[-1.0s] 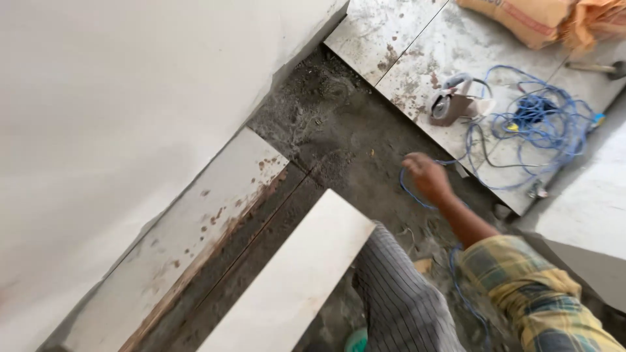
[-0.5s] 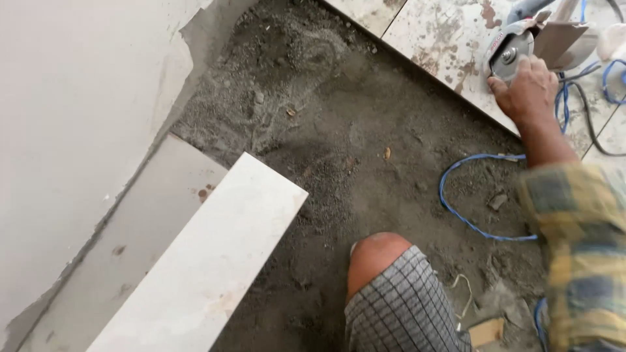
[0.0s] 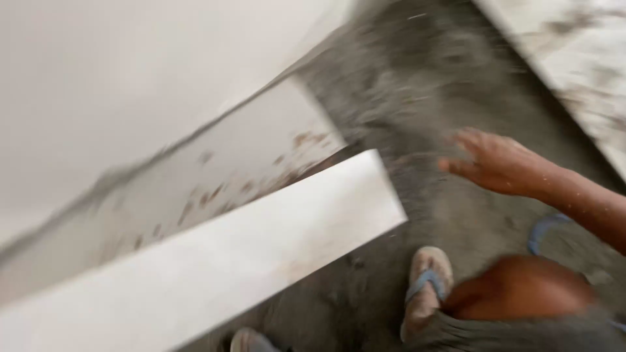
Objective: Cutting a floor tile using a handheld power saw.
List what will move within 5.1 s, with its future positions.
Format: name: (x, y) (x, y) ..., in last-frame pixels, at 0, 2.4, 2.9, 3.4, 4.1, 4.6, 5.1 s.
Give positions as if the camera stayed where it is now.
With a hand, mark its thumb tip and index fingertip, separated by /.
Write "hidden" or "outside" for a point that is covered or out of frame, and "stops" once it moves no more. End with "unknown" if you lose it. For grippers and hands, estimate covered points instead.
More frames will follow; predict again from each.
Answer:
long narrow white tile strip with a blue X mark: (147, 284) (197, 286) (203, 286) (229, 280) (180, 253) (245, 242) (245, 242)
left hand: outside (178, 312)/(203, 308) (187, 310)/(205, 319) (190, 309)/(205, 318) (196, 315)/(195, 322) (189, 212)/(189, 204) unknown

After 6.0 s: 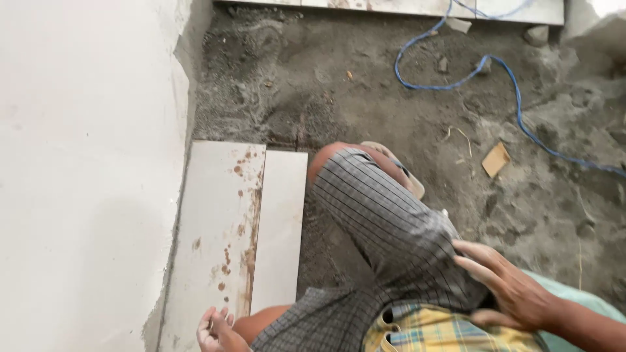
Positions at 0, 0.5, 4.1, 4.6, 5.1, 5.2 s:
left hand: (213, 313)/(211, 312) (292, 264)/(275, 258) unknown
right hand: (472, 318)/(458, 257) outside unknown

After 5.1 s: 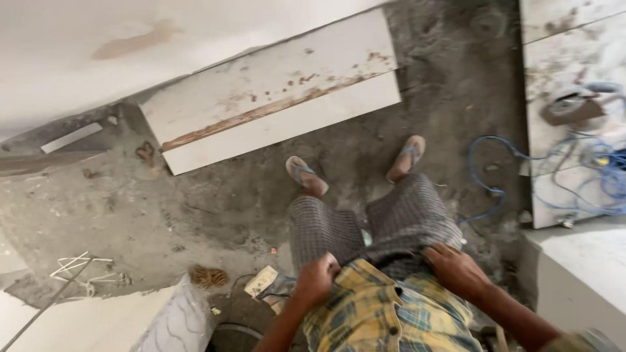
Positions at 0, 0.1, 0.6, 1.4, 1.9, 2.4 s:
left hand: (334, 265)/(331, 267) (325, 269)/(322, 273) (241, 145)/(234, 142) (241, 160)/(240, 162) stops
right hand: (429, 267)/(427, 257) (428, 264)/(425, 258) (399, 91)/(404, 92) (384, 93)/(390, 92) (387, 91)/(389, 91) (389, 90)/(392, 91)

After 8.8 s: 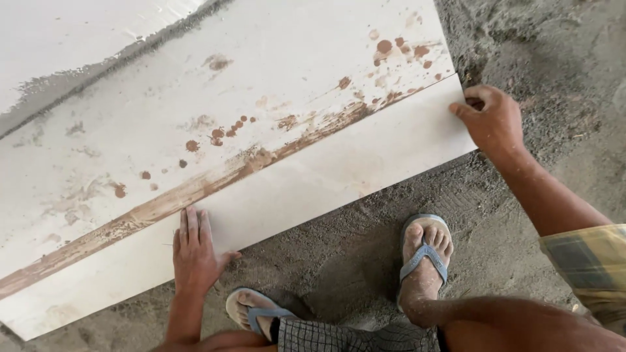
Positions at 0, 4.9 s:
long narrow white tile strip with a blue X mark: (240, 213) (224, 219)

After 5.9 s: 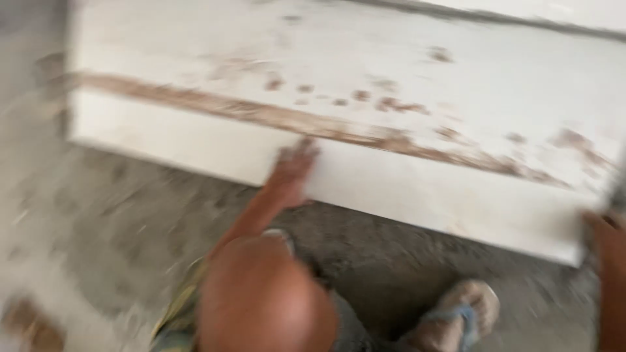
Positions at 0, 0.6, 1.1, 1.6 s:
long narrow white tile strip with a blue X mark: (328, 174) (334, 173) (334, 172) (339, 168)

